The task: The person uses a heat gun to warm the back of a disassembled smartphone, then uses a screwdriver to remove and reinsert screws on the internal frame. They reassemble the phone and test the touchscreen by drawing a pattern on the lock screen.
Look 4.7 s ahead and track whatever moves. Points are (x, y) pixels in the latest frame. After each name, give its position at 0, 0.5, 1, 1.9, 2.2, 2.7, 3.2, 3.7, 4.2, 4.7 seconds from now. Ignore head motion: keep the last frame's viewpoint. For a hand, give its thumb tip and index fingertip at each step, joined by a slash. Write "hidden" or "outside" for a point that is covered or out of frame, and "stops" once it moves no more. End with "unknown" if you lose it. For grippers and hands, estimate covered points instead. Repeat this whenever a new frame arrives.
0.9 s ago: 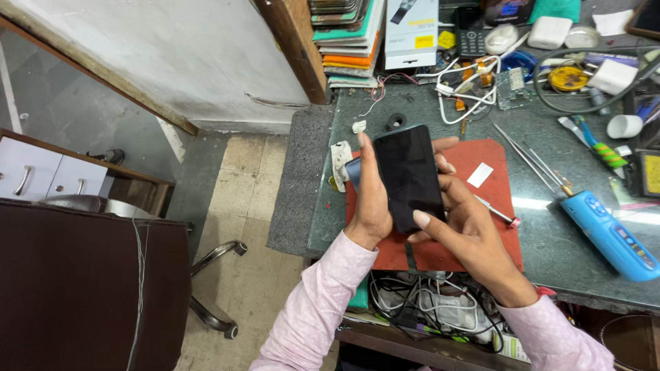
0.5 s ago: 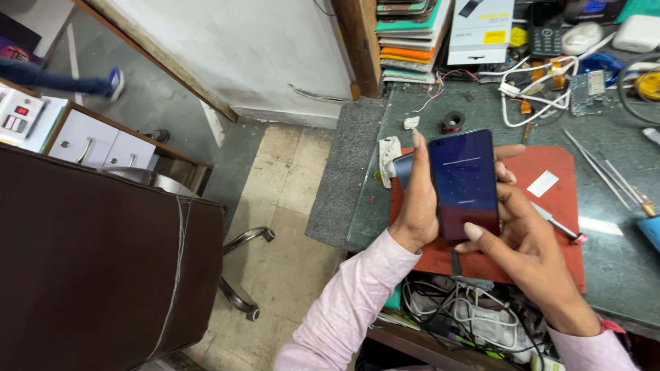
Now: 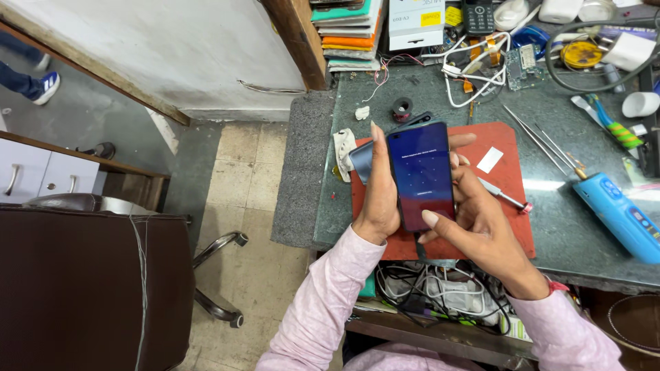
smartphone without its back cover: (422, 176) (435, 182) (449, 189) (444, 187) (453, 196) (457, 210) (455, 219) stops
left hand: (368, 128)/(461, 147) (380, 132)/(466, 159) (410, 149)/(443, 114) (409, 153)/(444, 108) (420, 171)/(441, 125) (427, 203)/(434, 155) (420, 216)/(436, 159) (420, 225)/(434, 164) (420, 224)/(431, 167) (419, 225)/(429, 169)
right hand: (427, 215)/(428, 179) (444, 203)/(443, 168) (492, 193)/(447, 183) (454, 230)/(440, 180) (488, 221)/(444, 186) (501, 204)/(445, 184) (497, 211)/(433, 207) (502, 213)/(433, 214) stops

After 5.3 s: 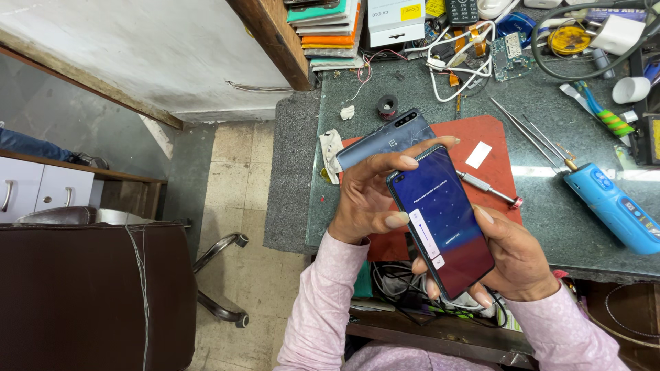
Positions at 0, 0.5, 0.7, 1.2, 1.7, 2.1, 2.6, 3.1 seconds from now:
smartphone without its back cover: (440, 222) (445, 212) (445, 211) (444, 214) (443, 217) (441, 218) (459, 204) (421, 213)
left hand: (405, 225)/(412, 172) (413, 225)/(420, 154) (415, 225)/(417, 155) (413, 227)/(416, 156) (405, 219)/(414, 162) (407, 217)/(413, 163) (362, 186)/(375, 113) (347, 142)/(352, 123)
right hand: (486, 210)/(423, 215) (490, 203)/(431, 189) (488, 204)/(430, 192) (487, 203)/(426, 194) (486, 205)/(426, 196) (484, 205)/(423, 202) (507, 208)/(434, 204) (429, 247)/(419, 197)

